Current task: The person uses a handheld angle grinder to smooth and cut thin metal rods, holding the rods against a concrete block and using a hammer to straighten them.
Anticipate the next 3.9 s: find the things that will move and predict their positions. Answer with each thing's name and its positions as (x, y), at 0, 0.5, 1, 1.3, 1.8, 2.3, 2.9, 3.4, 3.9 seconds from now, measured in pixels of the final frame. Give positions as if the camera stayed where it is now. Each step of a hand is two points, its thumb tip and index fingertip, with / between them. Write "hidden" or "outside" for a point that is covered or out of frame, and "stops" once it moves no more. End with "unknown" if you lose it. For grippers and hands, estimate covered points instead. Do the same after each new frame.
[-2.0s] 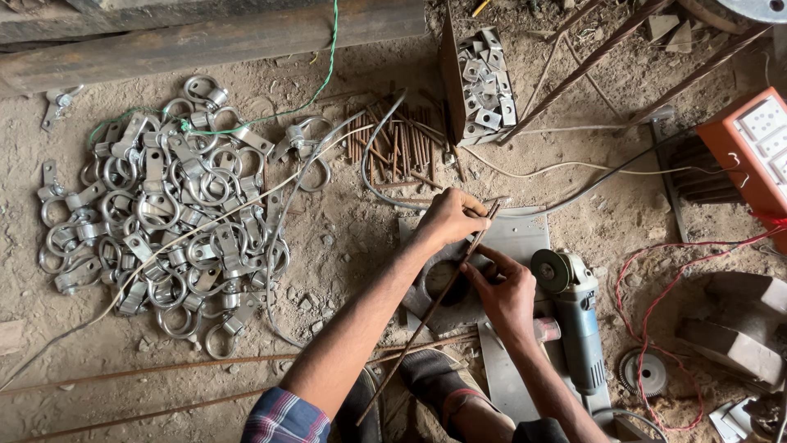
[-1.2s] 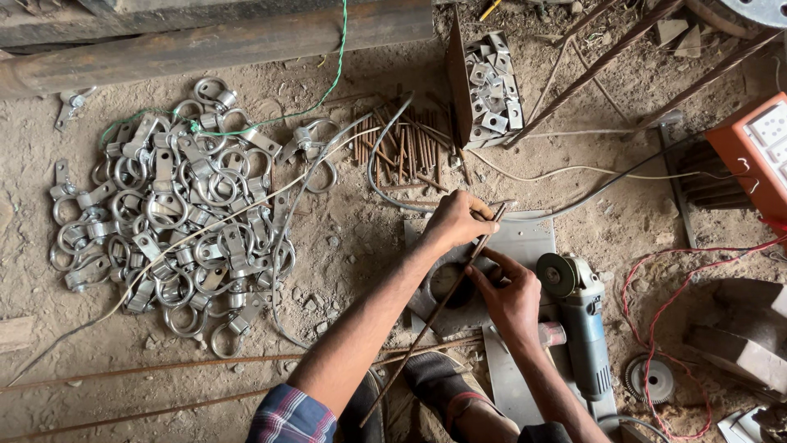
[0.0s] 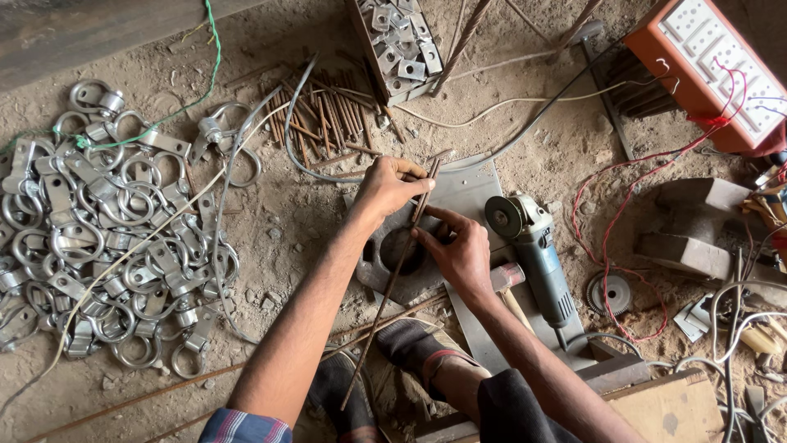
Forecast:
right hand: (415, 233)/(424, 208) (414, 233)/(423, 208) (414, 233)/(424, 207) (415, 232)/(425, 208) (419, 231)/(427, 203) (463, 300)/(467, 280) (464, 283)/(467, 277) (481, 257)/(488, 252) (495, 257)/(500, 249)

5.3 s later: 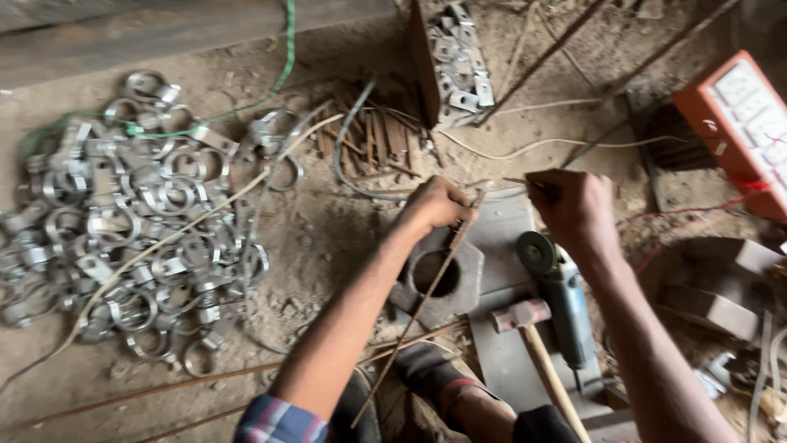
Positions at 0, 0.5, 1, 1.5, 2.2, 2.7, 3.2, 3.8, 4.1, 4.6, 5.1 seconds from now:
small thin metal scriber: (519, 181) (489, 189) (482, 191) (486, 189) (488, 189) (512, 202) (474, 255) (470, 255) (464, 253) stops
right hand: (533, 186)/(532, 173) (502, 193)/(492, 186) (498, 195)/(491, 188) (499, 196)/(493, 188) (501, 196)/(494, 188) (518, 209)/(519, 198) (483, 263)/(483, 251) (477, 264)/(478, 253) (471, 261)/(473, 252) (465, 261)/(465, 249) (465, 262)/(466, 249)

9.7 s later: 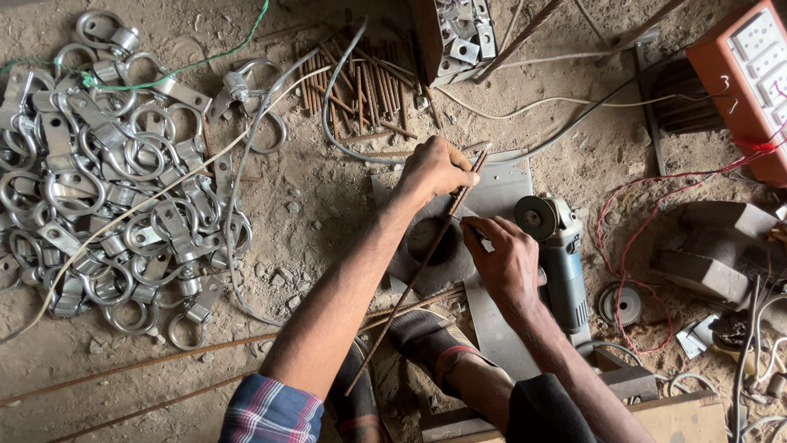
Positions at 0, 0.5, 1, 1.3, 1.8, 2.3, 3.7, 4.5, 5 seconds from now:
long thin rusty metal rod: (417, 274) (417, 274) (411, 268) (411, 268) (411, 268) (411, 268) (412, 257) (419, 258) (424, 258)
short rusty rod piece: (466, 183) (466, 183) (427, 145) (367, 158) (363, 167) hidden hidden hidden hidden
small thin metal scriber: (457, 219) (460, 221) (481, 242) (476, 259) (484, 274) (503, 265) hidden (482, 244) (482, 244)
blue and grey angle grinder: (561, 263) (561, 263) (561, 263) (561, 263) (561, 263) (561, 263) (580, 263) (589, 276) (597, 269)
left hand: (474, 182)/(468, 179) (474, 182)/(467, 178) (442, 149)/(439, 145) (369, 162)/(366, 164) (366, 171)/(364, 169) (372, 93)/(366, 91) (427, 246)/(424, 240) (444, 240)/(443, 232) (445, 243)/(444, 233)
right hand: (466, 232)/(467, 218) (467, 237)/(468, 222) (489, 251)/(489, 243) (485, 270)/(487, 263) (492, 285)/(493, 281) (516, 284)/(513, 268) (573, 275)/(597, 261) (615, 280)/(578, 272) (620, 270)/(589, 265)

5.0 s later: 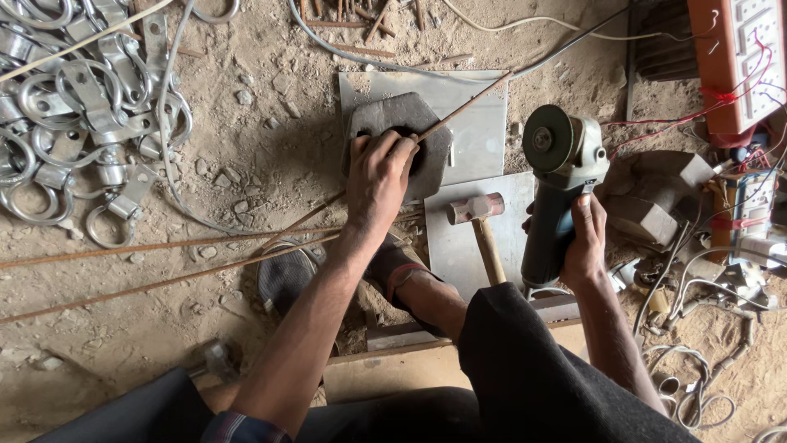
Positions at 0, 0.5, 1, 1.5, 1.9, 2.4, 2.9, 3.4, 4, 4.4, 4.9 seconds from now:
blue and grey angle grinder: (558, 193) (548, 201) (541, 177) (529, 163) stops
right hand: (583, 194)/(550, 191) (527, 213)/(554, 186) (518, 182)/(538, 173) (504, 168)/(526, 157) (499, 166)/(522, 155) stops

